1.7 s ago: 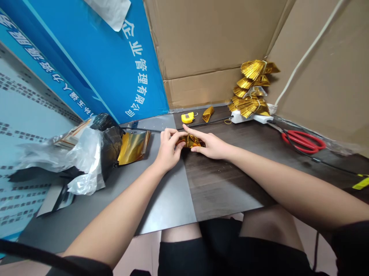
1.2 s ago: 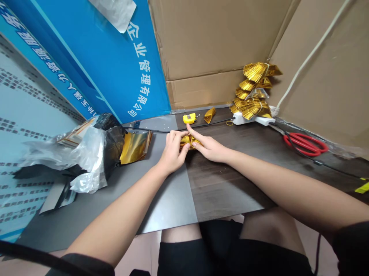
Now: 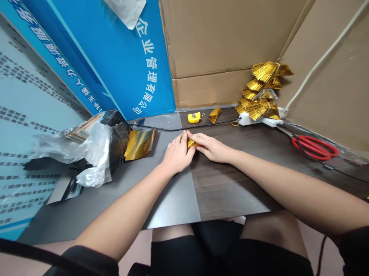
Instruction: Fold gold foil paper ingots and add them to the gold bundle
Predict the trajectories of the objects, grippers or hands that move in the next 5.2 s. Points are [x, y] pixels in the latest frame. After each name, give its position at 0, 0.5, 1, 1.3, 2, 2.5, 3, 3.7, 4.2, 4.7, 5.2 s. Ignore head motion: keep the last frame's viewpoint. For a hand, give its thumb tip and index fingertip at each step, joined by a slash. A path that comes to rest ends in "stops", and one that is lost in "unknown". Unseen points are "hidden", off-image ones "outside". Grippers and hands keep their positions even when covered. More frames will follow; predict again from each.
banded bundle of folded gold paper ingots: [192, 143] [196, 143] [197, 146] [197, 145] [196, 144] [196, 145] [194, 145] [195, 144] [194, 144] [195, 144] [224, 123]
left hand: [193, 146]/[188, 134] [196, 148]/[191, 135] [195, 150]/[190, 139] [194, 150]/[191, 141] [195, 151]/[190, 133] [195, 153]/[190, 130] [192, 151]/[189, 140] [195, 150]/[188, 143] [195, 149]/[190, 141] [193, 149]/[190, 139] [170, 140]/[165, 134]
right hand: [196, 147]/[184, 132] [198, 149]/[187, 132] [198, 152]/[186, 134] [199, 153]/[188, 140] [199, 153]/[191, 131] [197, 152]/[192, 130] [197, 152]/[192, 140] [196, 152]/[193, 137] [196, 151]/[193, 133] [194, 152]/[194, 142] [224, 131]/[228, 125]

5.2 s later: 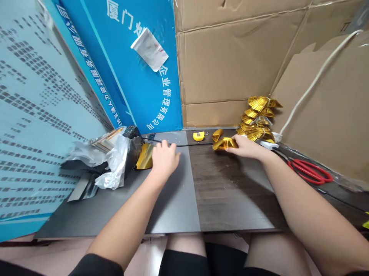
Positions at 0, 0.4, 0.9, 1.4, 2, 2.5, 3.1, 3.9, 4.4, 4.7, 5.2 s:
banded bundle of folded gold paper ingots: [225, 143] [230, 150] [236, 151] [242, 153] stops
gold foil sheet with white back: [146, 156] [154, 151] [156, 156] [189, 171] [203, 191] [195, 181] [193, 179] [190, 177] stops
left hand: [177, 154]/[173, 148] [156, 161]/[156, 159] [153, 155]/[152, 154] [183, 168]/[177, 167] [185, 194]/[193, 195] [189, 187]/[188, 190] [183, 180]/[184, 173] [182, 190]/[187, 184] stops
right hand: [225, 150]/[229, 145] [226, 155]/[232, 146] [219, 150]/[225, 132] [203, 165]/[202, 157] [196, 171]/[195, 167] [202, 195]/[203, 188] [196, 179]/[195, 176] [194, 176]/[194, 178] [195, 175]/[192, 175] stops

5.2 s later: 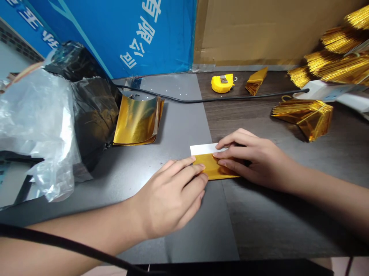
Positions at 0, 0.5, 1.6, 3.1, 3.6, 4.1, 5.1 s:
gold foil sheet with white back: [211, 163] [212, 164] [221, 195] [222, 190] [219, 187] stops
left hand: [202, 191]/[207, 177] [206, 201]/[211, 174] [203, 211]/[217, 205] [204, 221]/[216, 217] [204, 222]/[210, 215] [206, 220]/[220, 210] [205, 217]/[219, 192]
right hand: [221, 159]/[215, 158] [221, 160]/[215, 160] [218, 186]/[216, 191] [244, 197]/[231, 178] [240, 210]/[221, 187] stops

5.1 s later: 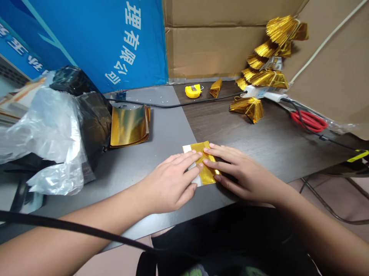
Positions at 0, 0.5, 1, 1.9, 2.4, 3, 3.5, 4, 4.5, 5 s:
gold foil sheet with white back: [201, 163] [202, 164] [203, 163] [204, 164] [202, 163] [201, 163] [207, 172] [211, 183] [210, 180] [196, 160]
left hand: [195, 185]/[203, 167] [195, 184]/[201, 168] [194, 181]/[201, 168] [195, 180]/[201, 170] [198, 182]/[202, 170] [194, 181]/[201, 167] [195, 186]/[200, 176] [190, 187]/[200, 190] [194, 180]/[194, 178] [190, 165]/[178, 161]
right hand: [218, 174]/[203, 163] [216, 175]/[203, 164] [233, 179]/[215, 168] [230, 174]/[217, 165] [209, 171]/[202, 147] [213, 172]/[202, 151] [222, 207]/[207, 181] [223, 205]/[214, 193] [216, 210]/[205, 190] [196, 171]/[192, 158]

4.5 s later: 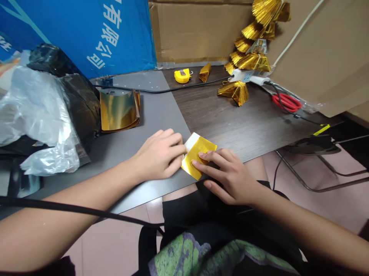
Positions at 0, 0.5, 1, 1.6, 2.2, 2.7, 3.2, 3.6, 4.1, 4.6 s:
gold foil sheet with white back: [198, 155] [185, 140] [186, 133] [182, 128] [185, 129] [182, 132] [179, 133] stops
left hand: [183, 156]/[184, 156] [180, 144]/[169, 142] [176, 139]/[172, 140] [173, 139]/[173, 139] [175, 144]/[178, 140] [185, 161]/[179, 142] [174, 133]/[171, 137] [172, 136]/[169, 137] [168, 135]/[173, 134] [168, 137]/[178, 136]
right hand: [202, 179]/[194, 164] [186, 150]/[182, 139] [190, 141]/[191, 127] [191, 133]/[191, 128] [200, 132]/[193, 132] [190, 141]/[190, 136] [189, 156]/[176, 139] [188, 154]/[175, 141] [192, 155]/[174, 147] [193, 154]/[175, 150]

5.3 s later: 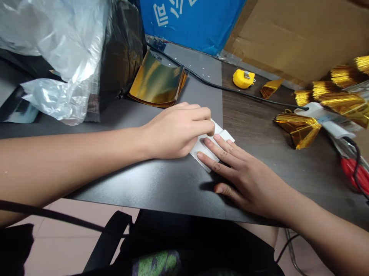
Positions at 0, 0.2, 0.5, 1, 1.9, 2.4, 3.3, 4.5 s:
gold foil sheet with white back: [211, 144] [212, 141] [210, 140] [211, 141] [218, 149] [215, 179] [208, 162] [207, 153]
left hand: [197, 133]/[204, 137] [201, 153]/[196, 159] [200, 160]/[197, 166] [200, 162]/[198, 171] [205, 160]/[208, 151] [208, 221]/[211, 218] [216, 176]/[208, 171] [204, 187]/[214, 166]
right hand: [210, 190]/[197, 156] [209, 191]/[203, 148] [209, 191]/[206, 147] [223, 145]/[228, 121] [227, 157]/[215, 149] [230, 188]/[211, 188] [212, 165]/[203, 168] [219, 161]/[212, 157]

